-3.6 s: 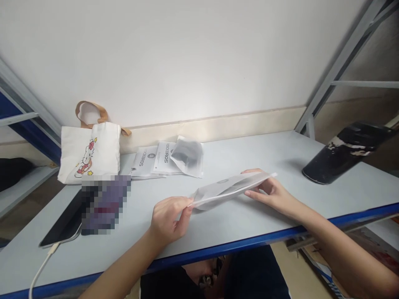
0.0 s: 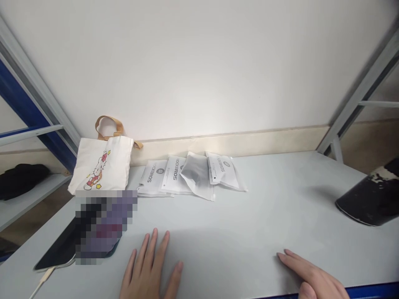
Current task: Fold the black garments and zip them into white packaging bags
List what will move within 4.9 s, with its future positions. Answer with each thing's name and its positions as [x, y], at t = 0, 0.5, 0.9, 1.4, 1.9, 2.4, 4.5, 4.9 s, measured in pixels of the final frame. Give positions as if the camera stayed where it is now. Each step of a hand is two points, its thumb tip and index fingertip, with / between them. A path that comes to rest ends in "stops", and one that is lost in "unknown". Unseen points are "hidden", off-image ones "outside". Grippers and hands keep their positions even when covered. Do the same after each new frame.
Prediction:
white zip packaging bag: [225, 172] [225, 172] [225, 172] [224, 171] [236, 205] [208, 209] [263, 201] [260, 151]
black garment: hidden hidden hidden hidden [229, 211] [201, 213] [206, 180] [206, 189]
left hand: [169, 265]/[167, 234] [169, 266]/[166, 235] [171, 266]/[168, 234] [185, 181]/[190, 173] [211, 203]/[215, 194] [192, 187]/[193, 176] [182, 193]/[175, 179] [194, 185]/[186, 178]

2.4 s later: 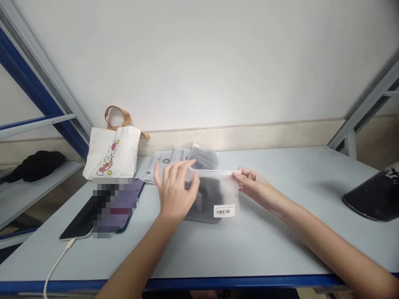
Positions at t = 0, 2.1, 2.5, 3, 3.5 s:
white zip packaging bag: [211, 195] [265, 190] [265, 143] [242, 165] [242, 165]
black garment: [204, 199] [210, 167] [210, 178] [227, 209] [227, 209]
left hand: [197, 175]/[197, 164] [187, 178]/[180, 166] [198, 173]/[190, 167] [216, 190]/[212, 185] [190, 187]/[188, 183]
right hand: [233, 174]/[234, 182] [306, 157]/[302, 148] [272, 158]/[265, 151] [230, 184]/[222, 177] [253, 173]/[253, 185]

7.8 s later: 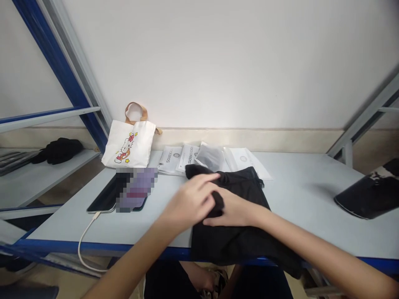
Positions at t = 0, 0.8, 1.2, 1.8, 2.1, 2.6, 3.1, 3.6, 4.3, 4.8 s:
black garment: [237, 218] [234, 218] [228, 219] [228, 214] [225, 214] [224, 199] [222, 196] [223, 191] [243, 198] [229, 215]
left hand: [203, 197]/[216, 189] [200, 175]/[197, 162] [187, 192]/[195, 178] [192, 238]/[202, 213] [190, 242]/[203, 230] [193, 189]/[191, 174] [193, 189]/[187, 174] [207, 167]/[200, 157] [253, 202]/[262, 186] [243, 240]/[244, 204]
right hand: [210, 223]/[203, 196] [253, 173]/[252, 173] [265, 197]/[255, 196] [271, 252]/[255, 219] [282, 251]/[265, 235] [256, 194]/[258, 190] [213, 217]/[218, 186] [209, 218]/[216, 186] [221, 215]/[215, 204] [245, 164]/[241, 157]

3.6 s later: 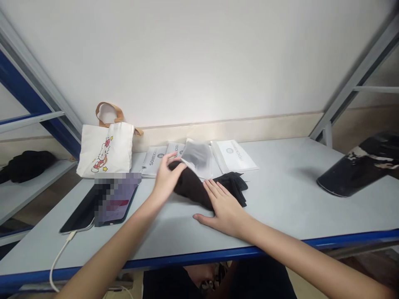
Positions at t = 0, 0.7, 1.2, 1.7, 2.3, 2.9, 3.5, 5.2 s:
white zip packaging bag: [234, 155] [234, 155] [234, 155] [248, 156] [225, 165] [219, 165] [215, 163] [202, 183]
black garment: [209, 189] [229, 194] [213, 216] [209, 206] [206, 208] [207, 234] [211, 183] [212, 205]
left hand: [190, 166]/[183, 156] [240, 196]/[248, 179] [229, 240]/[228, 202] [197, 226]/[224, 217] [212, 243]/[233, 221] [195, 262]/[218, 243] [199, 188]/[214, 181] [213, 191]/[218, 194]
right hand: [196, 219]/[203, 183] [207, 216]/[201, 203] [227, 159]/[223, 152] [236, 157]/[231, 154] [220, 168]/[213, 164] [221, 167]/[214, 165] [218, 170]/[212, 166] [208, 189]/[188, 182]

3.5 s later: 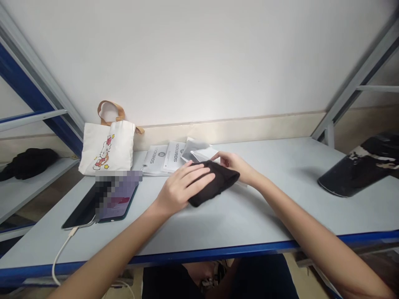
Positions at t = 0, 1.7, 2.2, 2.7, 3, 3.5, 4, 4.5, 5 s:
white zip packaging bag: [215, 161] [200, 180] [205, 179] [201, 179] [212, 188] [211, 180] [206, 182] [214, 185] [212, 185]
black garment: [211, 181] [212, 203] [208, 202] [204, 201] [221, 210] [213, 190] [214, 190] [225, 189] [216, 189]
left hand: [199, 186]/[214, 179] [213, 190]/[218, 193] [216, 198]/[228, 203] [217, 202]/[216, 195] [213, 214]/[214, 200] [185, 197]/[192, 196] [186, 195]/[190, 194] [194, 207]/[198, 207] [191, 207]/[199, 211]
right hand: [218, 168]/[212, 165] [207, 187]/[188, 180] [200, 191]/[184, 183] [209, 198]/[192, 183] [232, 213]/[223, 193] [234, 190]/[228, 178] [219, 208]/[214, 185] [207, 209]/[205, 211] [247, 195]/[242, 197]

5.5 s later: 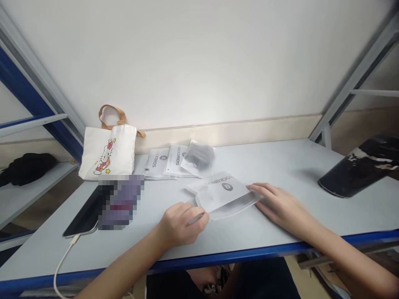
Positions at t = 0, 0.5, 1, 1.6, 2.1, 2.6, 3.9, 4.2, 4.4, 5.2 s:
white zip packaging bag: [223, 194] [251, 178] [234, 171] [261, 159] stops
black garment: [224, 196] [251, 180] [235, 174] hidden hidden hidden hidden hidden hidden hidden
white zip packaging bag: [198, 158] [198, 158] [198, 158] [198, 158] [201, 158] [201, 161] [207, 156] [208, 158] [207, 159] [205, 164]
black garment: [199, 156] [199, 156] [199, 156] [199, 156] [201, 154] [201, 159] [207, 153] [206, 156] [206, 157] [199, 165]
left hand: [195, 216]/[207, 218] [204, 215]/[211, 215] [204, 215]/[212, 207] [202, 212]/[208, 203] [204, 174]/[206, 175] [205, 173]/[207, 170] [182, 158]/[183, 158] [191, 168]/[195, 168] [199, 171]/[202, 173] [197, 169]/[200, 163]
right hand: [259, 200]/[251, 188] [291, 172]/[288, 171] [254, 192]/[248, 191] [246, 172]/[243, 171] [221, 163]/[215, 161] [213, 172]/[209, 172] [233, 151]/[231, 150] [230, 154]/[228, 153] [229, 156]/[227, 154] [221, 167]/[216, 162]

